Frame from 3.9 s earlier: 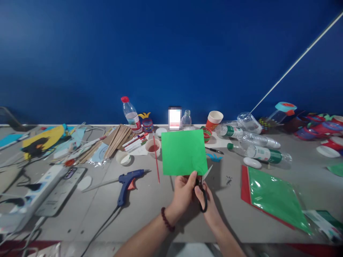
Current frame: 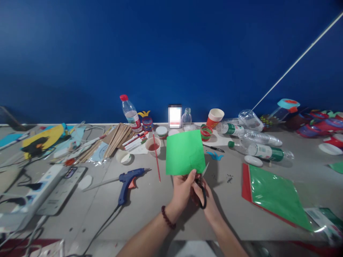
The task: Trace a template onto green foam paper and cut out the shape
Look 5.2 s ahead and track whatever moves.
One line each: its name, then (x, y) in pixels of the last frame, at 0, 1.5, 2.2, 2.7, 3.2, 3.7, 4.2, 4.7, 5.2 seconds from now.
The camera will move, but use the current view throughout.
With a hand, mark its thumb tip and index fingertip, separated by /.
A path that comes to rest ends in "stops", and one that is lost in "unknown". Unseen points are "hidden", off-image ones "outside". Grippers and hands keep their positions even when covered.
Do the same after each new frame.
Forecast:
green foam paper sheet: (185, 153) (188, 161) (187, 161) (188, 160) (189, 160) (188, 160) (189, 160) (189, 159) (187, 155)

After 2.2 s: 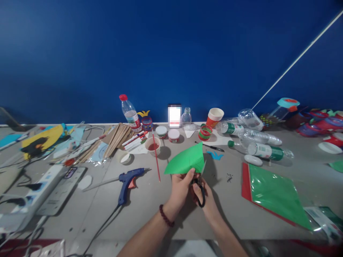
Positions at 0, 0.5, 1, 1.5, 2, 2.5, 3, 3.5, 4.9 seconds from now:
green foam paper sheet: (187, 161) (188, 160) (189, 159) (188, 160) (189, 159) (189, 159) (187, 154) stops
right hand: (192, 183)/(191, 181) (192, 182)/(193, 185) (193, 183)/(195, 188) stops

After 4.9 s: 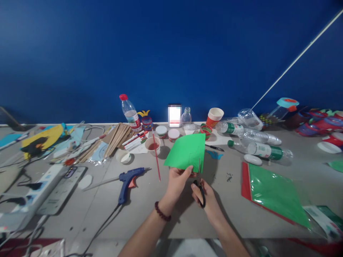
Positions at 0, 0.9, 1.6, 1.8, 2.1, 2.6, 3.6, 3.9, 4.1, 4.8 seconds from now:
green foam paper sheet: (187, 152) (188, 153) (186, 150) (186, 152) (186, 151) (181, 157) (180, 151) (188, 150) (189, 152) (191, 157)

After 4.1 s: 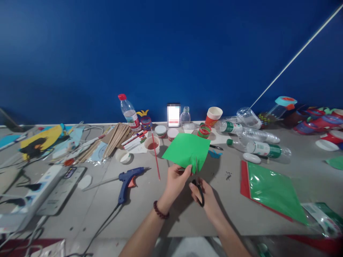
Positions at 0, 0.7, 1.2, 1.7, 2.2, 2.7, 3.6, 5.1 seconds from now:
green foam paper sheet: (188, 151) (190, 156) (191, 155) (192, 155) (192, 154) (192, 154) (193, 155) (190, 160)
left hand: (195, 165)/(193, 171) (194, 166)/(192, 169) (192, 165)/(191, 168) (191, 165)/(191, 168) (191, 165)/(192, 168) (191, 164)/(192, 167) (190, 164)/(191, 167) (185, 160)/(184, 160)

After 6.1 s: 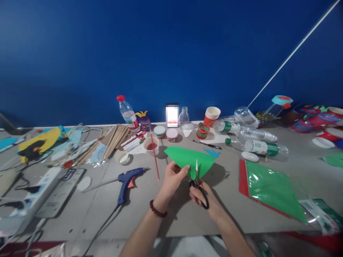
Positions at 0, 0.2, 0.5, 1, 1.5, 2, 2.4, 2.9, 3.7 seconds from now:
green foam paper sheet: (190, 160) (188, 160) (188, 159) (188, 159) (187, 155) (184, 157) (179, 159) (179, 158) (180, 156)

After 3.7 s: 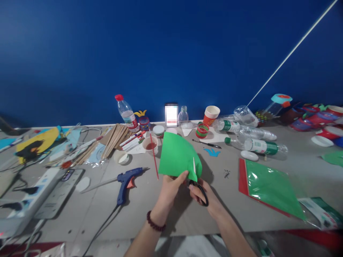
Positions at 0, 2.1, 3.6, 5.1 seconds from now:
green foam paper sheet: (179, 156) (198, 183) (196, 183) (193, 183)
black-handled scissors: (196, 183) (211, 188) (206, 185) (207, 187)
left hand: (187, 171)/(184, 175) (197, 169)/(197, 156) (191, 163)/(189, 164) (189, 166)/(189, 157)
right hand: (189, 184)/(188, 186) (201, 192)/(195, 183) (200, 191)/(192, 185) (198, 188)/(192, 183)

